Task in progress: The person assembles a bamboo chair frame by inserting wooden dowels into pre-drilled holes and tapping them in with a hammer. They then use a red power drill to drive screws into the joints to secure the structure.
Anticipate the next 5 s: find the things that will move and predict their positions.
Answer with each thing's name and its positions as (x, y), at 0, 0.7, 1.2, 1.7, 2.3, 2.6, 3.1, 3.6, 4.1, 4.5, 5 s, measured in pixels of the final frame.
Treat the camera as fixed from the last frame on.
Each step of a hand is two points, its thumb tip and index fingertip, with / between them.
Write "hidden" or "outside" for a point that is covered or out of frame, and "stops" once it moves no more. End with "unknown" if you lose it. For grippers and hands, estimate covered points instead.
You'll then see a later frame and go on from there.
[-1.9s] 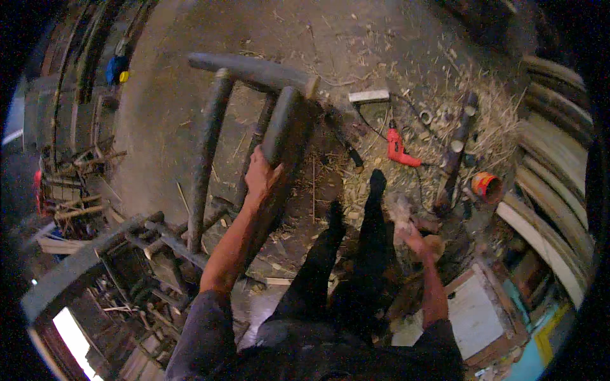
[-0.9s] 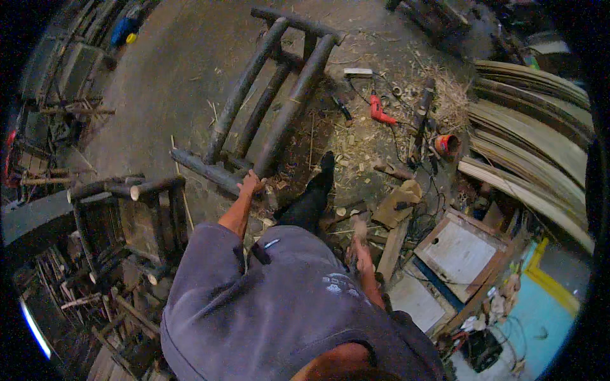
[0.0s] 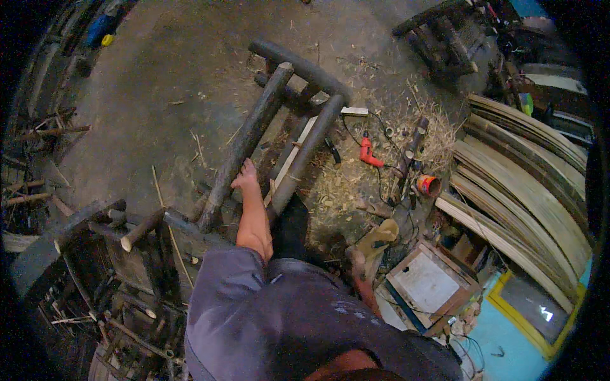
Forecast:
dark bamboo chair frame: (267, 148) (276, 148) (241, 143) (214, 143) (211, 106) (231, 102) (278, 86) (297, 86) (278, 98) (274, 93) (264, 75)
wooden mallet: (356, 261) (377, 245) (382, 222) (363, 103) (386, 145) (345, 185) (343, 198) (337, 193) (324, 189) (321, 166) (282, 153)
left hand: (227, 187)/(237, 171) (231, 189)/(240, 179) (189, 198)/(198, 186) (138, 163)/(155, 130) (171, 68)/(185, 73) (209, 69)/(218, 81) (279, 53)/(279, 61) (294, 63)/(284, 67) (238, 186)/(241, 195) (231, 176)/(242, 180) (198, 154)/(210, 150)
right hand: (357, 270)/(357, 268) (376, 258)/(377, 255) (377, 233)/(383, 227) (357, 117)/(361, 120) (375, 157)/(380, 165) (345, 208)/(355, 203) (343, 211)/(336, 217) (328, 193)/(329, 198) (317, 191)/(324, 196) (314, 173)/(318, 180) (280, 170)/(282, 175)

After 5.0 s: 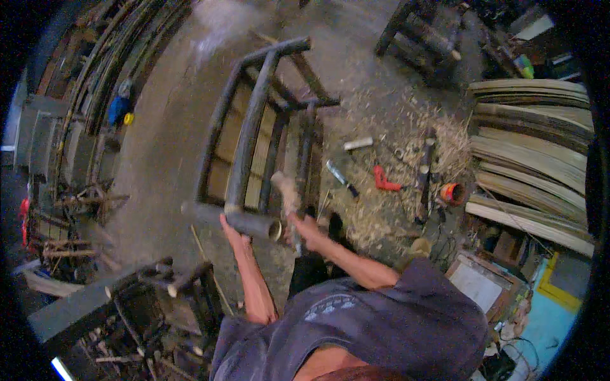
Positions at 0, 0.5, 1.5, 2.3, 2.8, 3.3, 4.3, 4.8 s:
dark bamboo chair frame: (259, 138) (262, 161) (266, 165) (267, 186) (268, 183) (272, 171) (273, 162) (273, 162)
wooden mallet: (290, 202) (384, 236) (353, 251) (390, 217) (342, 109) (316, 80) (293, 91) (280, 82)
left hand: (220, 215)/(231, 209) (208, 221)/(212, 226) (274, 194)/(258, 180) (265, 220)/(256, 211) (298, 179)/(278, 173) (272, 141)/(259, 130) stops
right hand: (289, 217)/(295, 221) (375, 248)/(383, 248) (351, 267)/(368, 259) (388, 232)/(403, 229) (342, 121)/(359, 112) (318, 89)/(327, 77) (299, 98)/(303, 86) (288, 84)/(285, 73)

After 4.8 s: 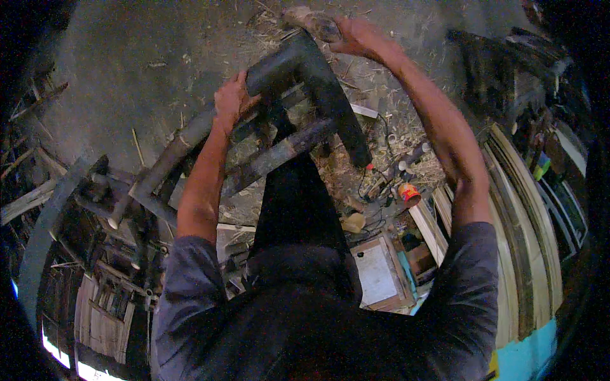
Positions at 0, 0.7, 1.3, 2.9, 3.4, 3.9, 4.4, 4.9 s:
wooden mallet: (316, 25) (389, 51) (367, 130) (206, 247) (209, 243) (209, 247) (208, 250) (186, 246)
left hand: (257, 93)/(245, 70) (260, 94)/(244, 71) (258, 91)/(241, 68) (211, 243)/(215, 243) (216, 245)/(216, 243) (214, 252)/(215, 248) (217, 252)/(217, 248) (190, 245)/(192, 244)
right hand: (330, 38)/(334, 15) (379, 76)/(397, 57) (369, 155)/(389, 131) (259, 180)/(242, 164) (258, 177)/(238, 165) (255, 183)/(233, 170) stops

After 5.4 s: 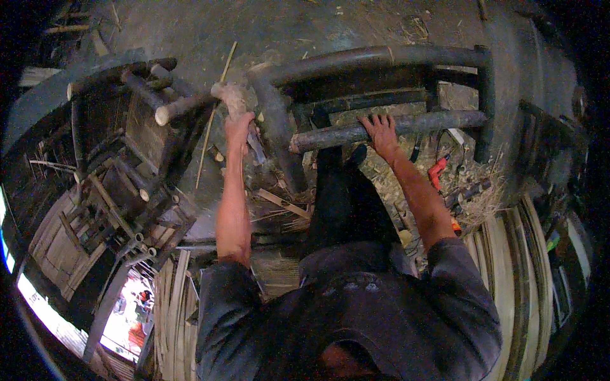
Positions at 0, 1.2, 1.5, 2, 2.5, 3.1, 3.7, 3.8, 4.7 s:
dark bamboo chair frame: (372, 103) (379, 92) (380, 87) stops
wooden mallet: (238, 110) (275, 211) (292, 196) (428, 186) (436, 227) (466, 217) (424, 240) (421, 241) (360, 238)
left hand: (256, 115)/(253, 114) (283, 215)/(284, 215) (304, 209)/(300, 200) (422, 193)/(416, 191) (407, 177)/(400, 162) (379, 197)/(370, 190) (387, 191)/(381, 184) (380, 184)/(375, 177) (268, 192)/(266, 185)
right hand: (373, 137)/(363, 116) (360, 151)/(366, 130) (361, 198)/(367, 183) (404, 212)/(418, 196) (432, 228)/(424, 229) (465, 221)/(457, 216) (421, 238)/(417, 239) (416, 241)/(412, 241) (350, 242)/(350, 242)

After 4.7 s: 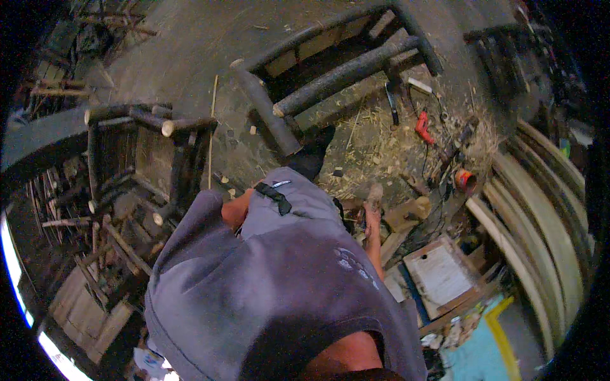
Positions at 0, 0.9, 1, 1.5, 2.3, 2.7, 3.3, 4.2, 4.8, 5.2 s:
dark bamboo chair frame: (334, 71) (319, 71) (316, 75) (304, 83) (319, 77) (334, 64) (344, 68) (373, 54) (400, 65) (400, 56)
wooden mallet: (373, 200) (288, 205) (269, 189) (259, 159) (270, 161) (288, 176) (330, 248) (411, 176) (405, 162) hidden
left hand: (271, 176)/(269, 172) (258, 79)/(256, 66) (267, 70)/(265, 54) (267, 70)/(267, 50) (266, 68)/(263, 48) (261, 87)/(245, 75) (270, 112)/(268, 107) (409, 81)/(406, 69) (439, 67)/(435, 63) (442, 71)/(438, 68)
right hand: (364, 206)/(366, 210) (278, 200)/(281, 207) (262, 187)/(261, 192) (267, 152)/(261, 156) (268, 156)/(264, 161) (282, 172)/(288, 185) (320, 246)/(320, 251) (405, 172)/(411, 184) (394, 167)/(404, 167) (416, 148)/(424, 138)

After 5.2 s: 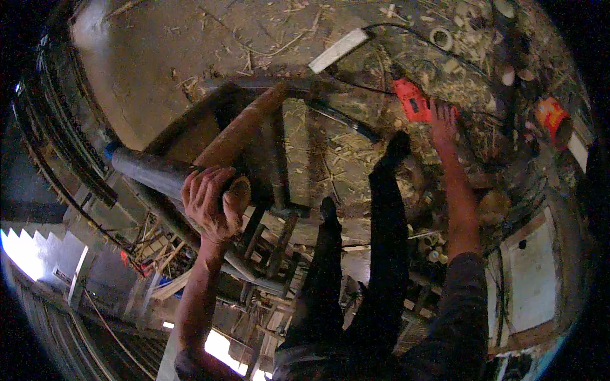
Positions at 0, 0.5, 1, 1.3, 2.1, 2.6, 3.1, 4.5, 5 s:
dark bamboo chair frame: (219, 181) (211, 190) (216, 204) (221, 203) (227, 212) stops
red power drill: (416, 101) (404, 106) (342, 225) (198, 335) (144, 300) (143, 296) (139, 292) (140, 264) (117, 298)
left hand: (228, 191)/(226, 174) (244, 183)/(235, 173) (263, 175)/(249, 158) (218, 203)/(240, 189) (166, 247)/(179, 248) (167, 238)/(182, 237) (165, 232)/(178, 231) (171, 198)/(181, 200) (125, 240)/(136, 236)
right hand: (435, 121)/(433, 99) (424, 130)/(416, 101) (384, 232)/(397, 187) (287, 341)/(280, 307) (195, 324)/(160, 289) (199, 322)/(162, 285) (195, 315)/(157, 275) (190, 287)/(167, 237) (163, 325)/(136, 283)

